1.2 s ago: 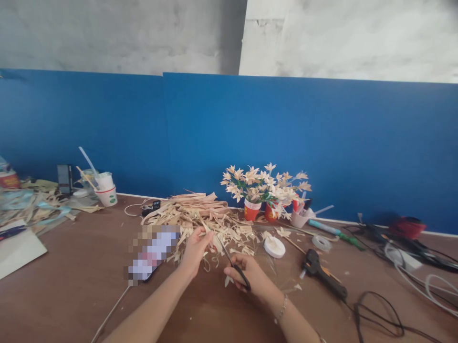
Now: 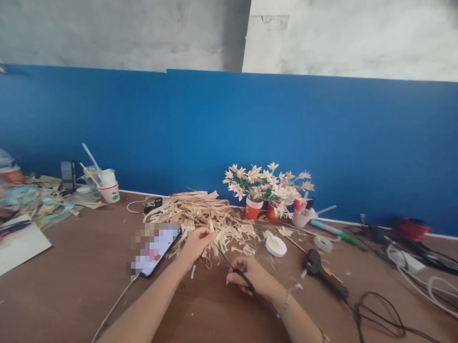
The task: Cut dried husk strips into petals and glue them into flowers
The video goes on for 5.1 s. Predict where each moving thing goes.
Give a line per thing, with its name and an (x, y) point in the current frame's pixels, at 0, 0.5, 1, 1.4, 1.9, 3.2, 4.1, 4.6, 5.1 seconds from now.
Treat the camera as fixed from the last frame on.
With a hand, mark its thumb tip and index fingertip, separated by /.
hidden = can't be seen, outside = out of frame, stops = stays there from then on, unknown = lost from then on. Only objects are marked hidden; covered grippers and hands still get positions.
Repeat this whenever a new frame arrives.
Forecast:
black-handled scissors: (235, 270) (234, 273) (235, 273) (235, 272) (236, 271) (236, 268) (241, 270) (243, 273) (247, 273)
left hand: (218, 233)/(212, 241) (214, 230)/(210, 237) (215, 230)/(210, 238) (214, 229)/(210, 237) (213, 228)/(210, 235) (214, 229)/(213, 231) (220, 236)/(215, 239) (222, 240)/(216, 243) (225, 241)/(219, 246)
right hand: (225, 277)/(232, 275) (224, 281)/(231, 277) (224, 283)/(231, 278) (224, 281)/(232, 276) (225, 278)/(232, 274) (226, 275)/(233, 271) (234, 279)/(237, 278) (238, 282)/(240, 281) (244, 284)/(245, 282)

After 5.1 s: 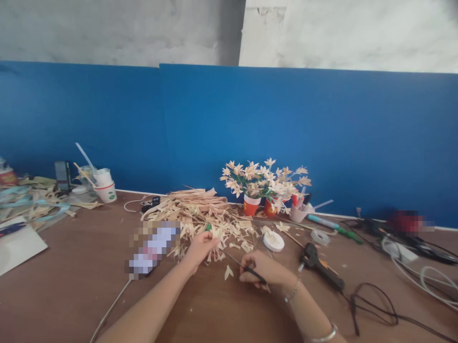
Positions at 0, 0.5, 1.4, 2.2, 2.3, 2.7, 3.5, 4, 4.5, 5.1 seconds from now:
black-handled scissors: (245, 269) (242, 255) (234, 263) (243, 250) (244, 249) (247, 246) (243, 254) (234, 259) stops
dried husk strip with green tip: (211, 232) (219, 240) (216, 233) (219, 240) (220, 240) (221, 241) (217, 235) stops
left hand: (222, 238)/(217, 242) (230, 243)/(227, 246) (216, 231)/(212, 235) (232, 244)/(228, 248) (234, 246)/(230, 250) (231, 242)/(229, 240) (219, 231)/(218, 237) (219, 229)/(216, 237) (215, 227)/(218, 227) (216, 227)/(219, 230)
right hand: (243, 279)/(244, 277) (228, 253)/(235, 244) (220, 264)/(227, 260) (229, 250)/(237, 240) (230, 250)/(237, 241) (233, 245)/(240, 240) (229, 252)/(233, 252) (222, 261)/(229, 261) (222, 261)/(231, 261) (223, 267)/(232, 265)

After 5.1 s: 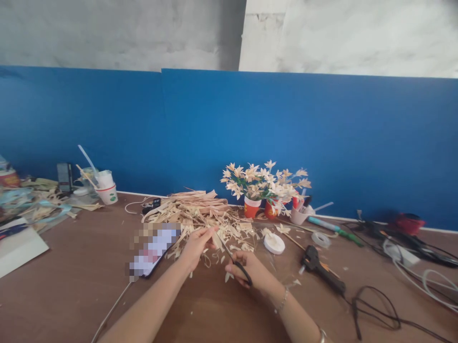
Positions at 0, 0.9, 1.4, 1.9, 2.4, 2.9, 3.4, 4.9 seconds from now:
black-handled scissors: (235, 263) (238, 270) (237, 272) (238, 273) (238, 273) (239, 271) (239, 268) (243, 269)
left hand: (216, 229)/(219, 232) (217, 234)/(219, 243) (215, 231)/(217, 236) (215, 231)/(217, 239) (215, 231)/(218, 234) (214, 229)/(216, 233) (214, 229)/(216, 234) (217, 234)/(216, 244)
right hand: (224, 269)/(232, 268) (225, 280)/(233, 274) (225, 281)/(232, 277) (227, 280)/(232, 278) (227, 280)/(233, 277) (225, 277)/(234, 272) (227, 273)/(233, 270) (235, 278)/(239, 279)

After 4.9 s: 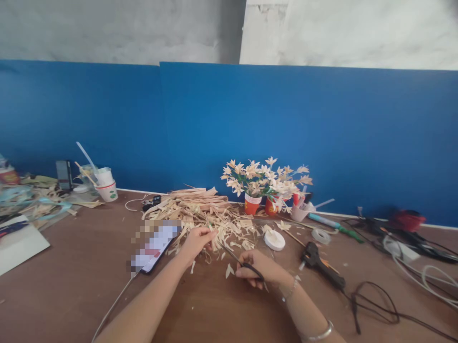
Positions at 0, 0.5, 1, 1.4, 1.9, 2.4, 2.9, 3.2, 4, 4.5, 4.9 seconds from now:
black-handled scissors: (243, 265) (244, 266) (245, 268) (246, 269) (246, 268) (244, 252) (244, 250) (243, 249) stops
dried husk strip with green tip: (214, 236) (214, 236) (213, 232) (213, 233) (213, 235) (212, 227) stops
left hand: (218, 231)/(216, 241) (219, 233)/(215, 243) (223, 237)/(219, 245) (224, 239)/(219, 250) (220, 233)/(217, 241) (199, 230)/(202, 219) (207, 229)/(208, 231) (221, 253)/(221, 256) (224, 251)/(228, 251) (225, 248)/(228, 253) (225, 250)/(227, 255)
right hand: (236, 274)/(239, 275) (237, 276)/(241, 276) (236, 277)/(239, 276) (241, 280)/(242, 279) (238, 279)/(239, 270) (238, 257)/(243, 251) (237, 259)/(244, 243) (237, 258)/(243, 244) (235, 251)/(232, 255) (236, 252)/(232, 245) (234, 251)/(231, 256)

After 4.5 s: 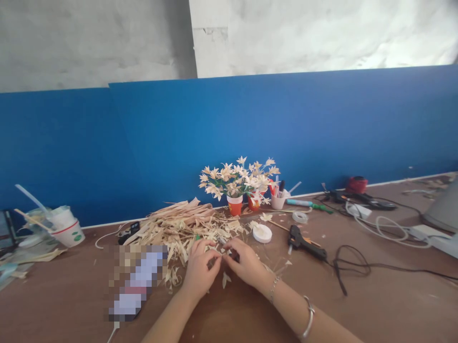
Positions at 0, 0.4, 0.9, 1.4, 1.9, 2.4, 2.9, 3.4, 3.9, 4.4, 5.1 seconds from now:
V-shaped husk petal piece: (225, 280) (225, 280) (225, 280) (225, 280) (225, 280) (226, 277) (220, 258) (221, 257) (223, 258) (222, 253) hidden
left hand: (217, 257)/(221, 261) (217, 259)/(220, 264) (215, 257)/(218, 264) (217, 257)/(220, 257) (212, 260)/(214, 266) (220, 283)/(223, 283) (215, 266)/(218, 267) (217, 261)/(220, 265) (218, 259)/(219, 266) (217, 257)/(219, 262) (221, 272)/(224, 274)
right hand: (228, 257)/(223, 252) (227, 257)/(224, 263) (231, 254)/(229, 259) (228, 255)/(224, 258) (230, 256)/(226, 259) (231, 258)/(224, 264) (226, 264)/(222, 268) (227, 260)/(222, 261) (228, 257)/(225, 261) (228, 255)/(224, 254) (231, 259)/(223, 265)

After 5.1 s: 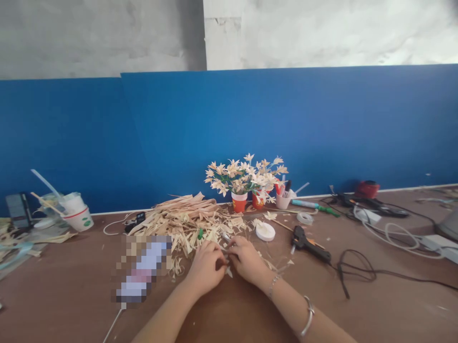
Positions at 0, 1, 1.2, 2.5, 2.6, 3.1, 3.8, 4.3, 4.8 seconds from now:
left hand: (223, 266)/(226, 268) (223, 260)/(225, 266) (221, 257)/(222, 262) (216, 252)/(218, 257) (218, 252)/(220, 257) (213, 255)/(216, 261) (223, 264)/(225, 269) (220, 261)/(224, 260) (220, 255)/(223, 260)
right hand: (232, 255)/(225, 259) (237, 259)/(225, 259) (231, 258)/(226, 261) (236, 246)/(230, 242) (231, 250)/(226, 245) (234, 249)/(231, 253) (236, 259)/(226, 259) (230, 253)/(227, 260) (229, 252)/(229, 259)

